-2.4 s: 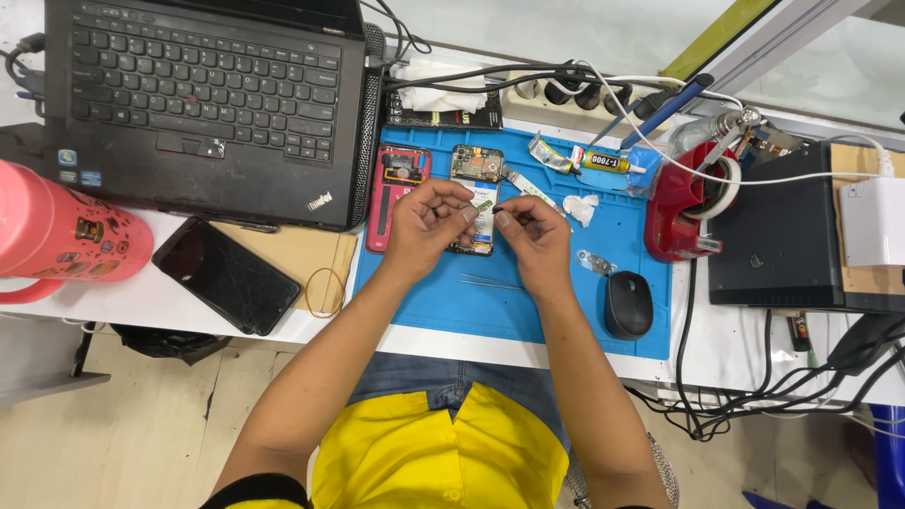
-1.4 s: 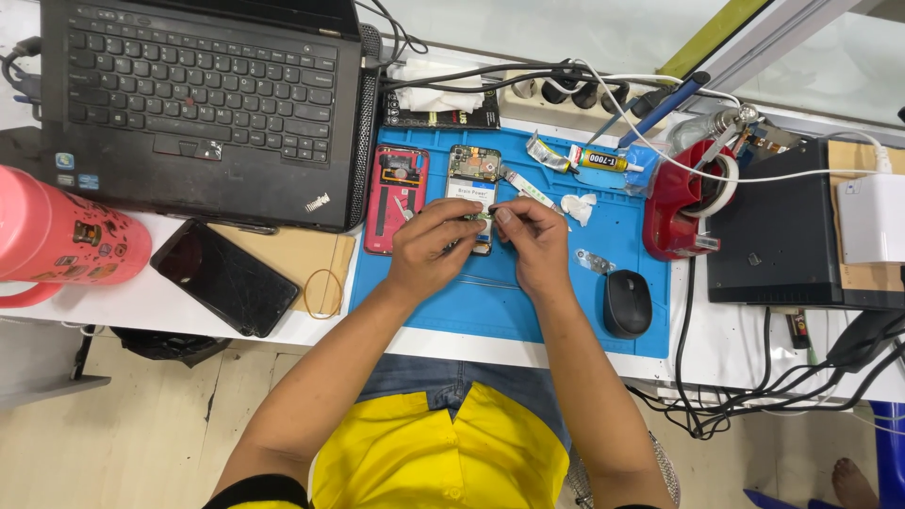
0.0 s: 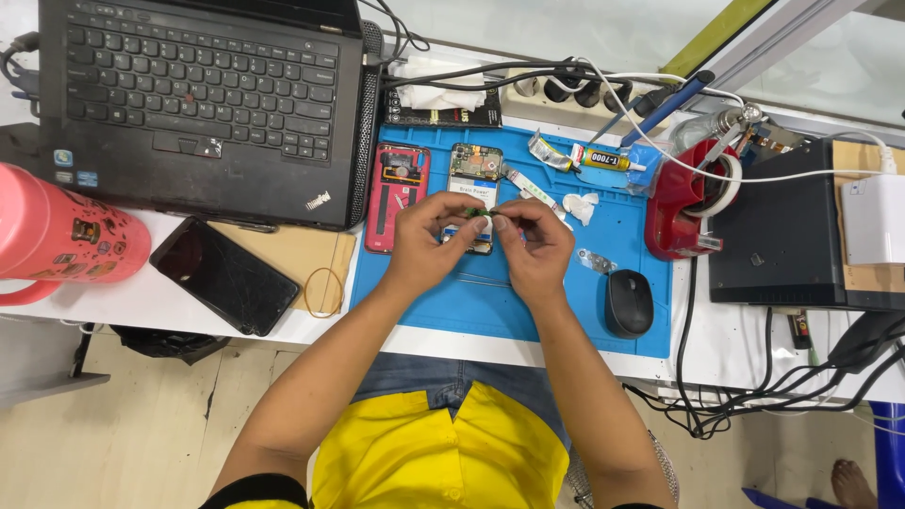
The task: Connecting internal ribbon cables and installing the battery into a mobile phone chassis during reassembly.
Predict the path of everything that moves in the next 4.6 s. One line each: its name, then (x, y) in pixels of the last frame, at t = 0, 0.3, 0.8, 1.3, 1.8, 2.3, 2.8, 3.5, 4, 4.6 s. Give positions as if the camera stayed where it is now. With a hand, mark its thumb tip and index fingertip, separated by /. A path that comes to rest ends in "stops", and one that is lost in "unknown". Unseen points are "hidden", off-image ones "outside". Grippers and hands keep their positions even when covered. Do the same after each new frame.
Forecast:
small green circuit board: (478, 212) (483, 215) (483, 215) (481, 214) (480, 218) (472, 204) (465, 192) (479, 208) stops
left hand: (482, 221)/(481, 202) (476, 215)/(479, 205) (479, 215)/(483, 208) (476, 212)/(482, 207) (482, 217)/(486, 212) (467, 205)/(469, 198) (460, 194)/(459, 189) (475, 209)/(480, 202) stops
right hand: (497, 215)/(500, 211) (502, 213)/(502, 209) (500, 213)/(499, 209) (501, 213)/(496, 212) (504, 215)/(510, 211) (517, 206)/(511, 194) (485, 208)/(479, 204) (507, 202)/(499, 201) (501, 204)/(492, 203) (499, 207)/(491, 206)

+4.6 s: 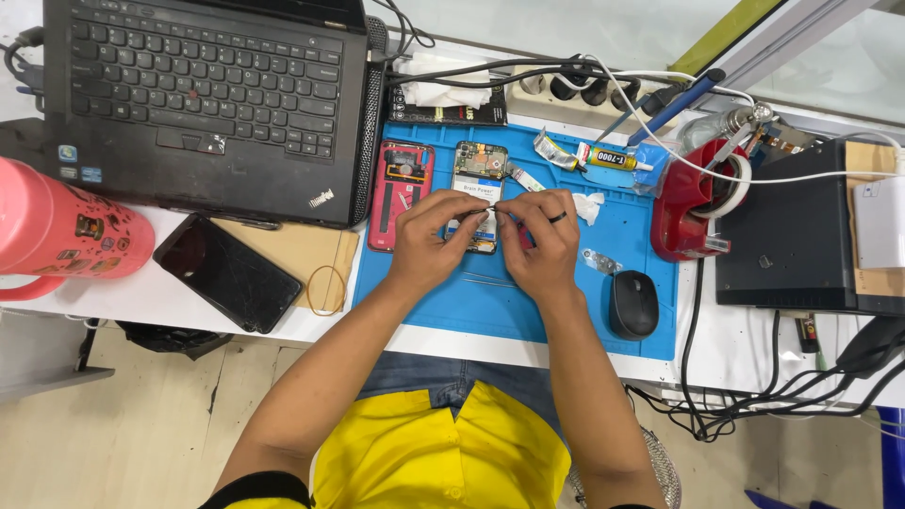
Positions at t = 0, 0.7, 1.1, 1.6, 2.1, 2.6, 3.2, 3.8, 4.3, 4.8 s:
right hand: (503, 207)/(496, 205) (507, 205)/(499, 204) (505, 205)/(498, 204) (504, 207)/(498, 206) (503, 209)/(493, 206) (494, 215)/(497, 205) (488, 220)/(498, 201) (485, 223)/(489, 206) (503, 209)/(499, 210) (488, 213)/(487, 208)

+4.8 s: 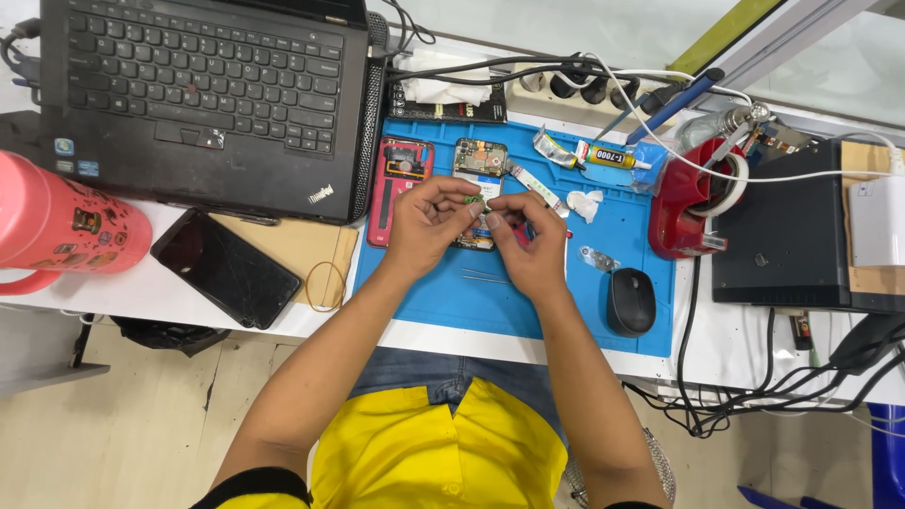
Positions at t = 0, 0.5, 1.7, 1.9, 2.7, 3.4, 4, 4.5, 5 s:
small green circuit board: (477, 201) (479, 201) (487, 203) (486, 203) (488, 206) (485, 205) (493, 201) (476, 249) (500, 231)
left hand: (479, 207)/(478, 189) (477, 206)/(475, 182) (480, 213)/(483, 197) (478, 213)/(481, 197) (477, 211)/(481, 195) (476, 211)/(478, 194) (446, 191)/(455, 178) (447, 229)/(462, 215) (460, 248)/(462, 240)
right hand: (488, 210)/(487, 204) (497, 211)/(493, 205) (498, 208)/(492, 196) (495, 212)/(495, 192) (501, 208)/(496, 205) (495, 212)/(492, 205) (510, 207)/(503, 203) (481, 259)/(474, 250) (515, 239)/(507, 233)

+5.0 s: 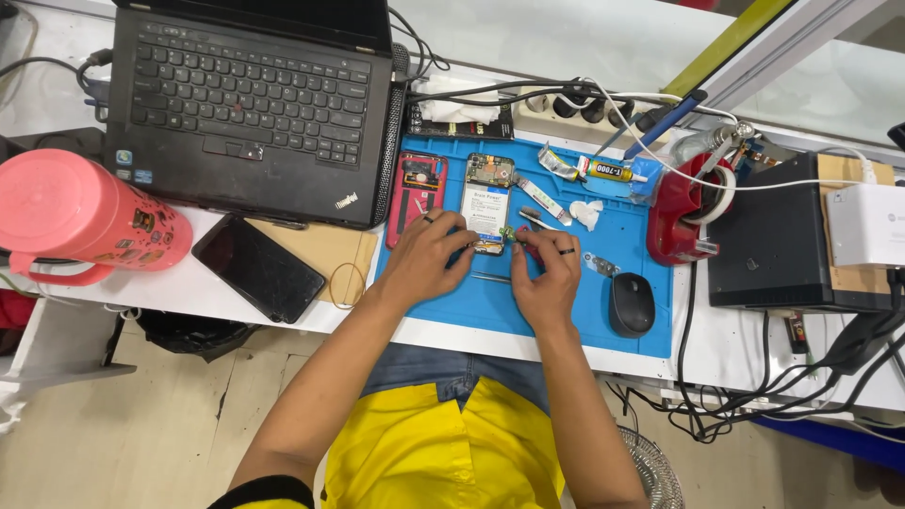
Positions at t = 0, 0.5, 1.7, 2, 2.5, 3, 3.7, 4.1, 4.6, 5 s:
small green circuit board: (509, 233) (509, 233) (473, 248) (475, 245) (481, 243) (470, 246) stops
metal tweezers: (493, 279) (493, 279) (493, 279) (493, 279) (493, 279) (493, 279) (493, 279) (493, 279) (497, 269) (504, 239)
left hand: (472, 249)/(474, 242) (476, 241)/(477, 237) (455, 228)/(470, 223) (455, 227)/(467, 220) (454, 225)/(467, 217) (453, 232)/(468, 225) (456, 236)/(468, 228) (466, 252)/(470, 235) stops
right hand: (522, 241)/(516, 235) (524, 242)/(516, 238) (485, 257)/(478, 252) (497, 248)/(488, 244) (499, 247)/(492, 242) (482, 256)/(476, 251) (482, 254)/(475, 249) (482, 253)/(478, 246) (510, 280)/(506, 274) (523, 253)/(509, 247)

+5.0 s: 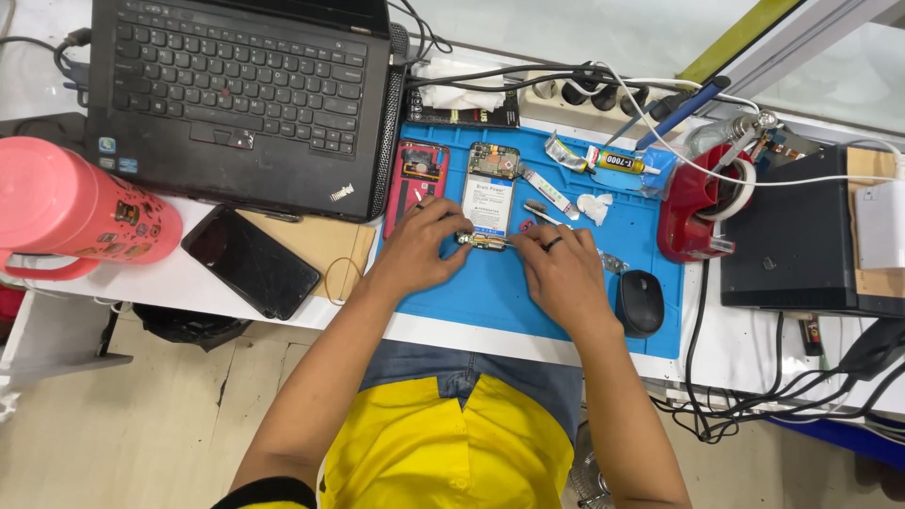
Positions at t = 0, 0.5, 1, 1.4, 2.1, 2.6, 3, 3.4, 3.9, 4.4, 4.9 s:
small green circuit board: (468, 239) (468, 238) (473, 238) (476, 240) (482, 240) stops
metal tweezers: (506, 240) (506, 239) (509, 239) (523, 232) (529, 249) stops
right hand: (527, 249)/(512, 244) (528, 247)/(511, 242) (525, 243)/(508, 239) (544, 244)/(526, 234) (544, 258)/(531, 253) stops

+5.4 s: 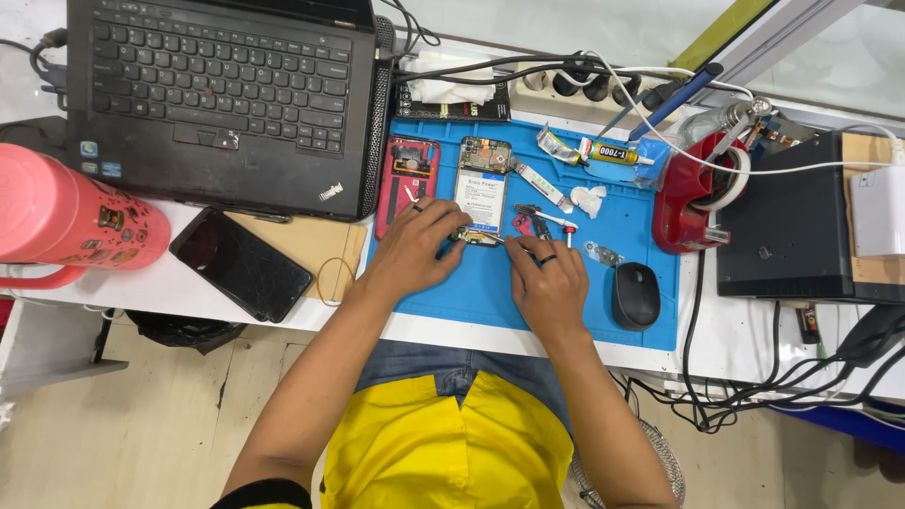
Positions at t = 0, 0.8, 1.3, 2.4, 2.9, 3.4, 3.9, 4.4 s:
metal tweezers: (508, 242) (511, 241) (475, 255) stops
right hand: (521, 252)/(506, 243) (525, 247)/(514, 240) (483, 248)/(480, 235) (486, 250)/(478, 242) (506, 259)/(491, 248) (494, 262)/(475, 243) (492, 258)/(473, 245) (487, 254)/(465, 236)

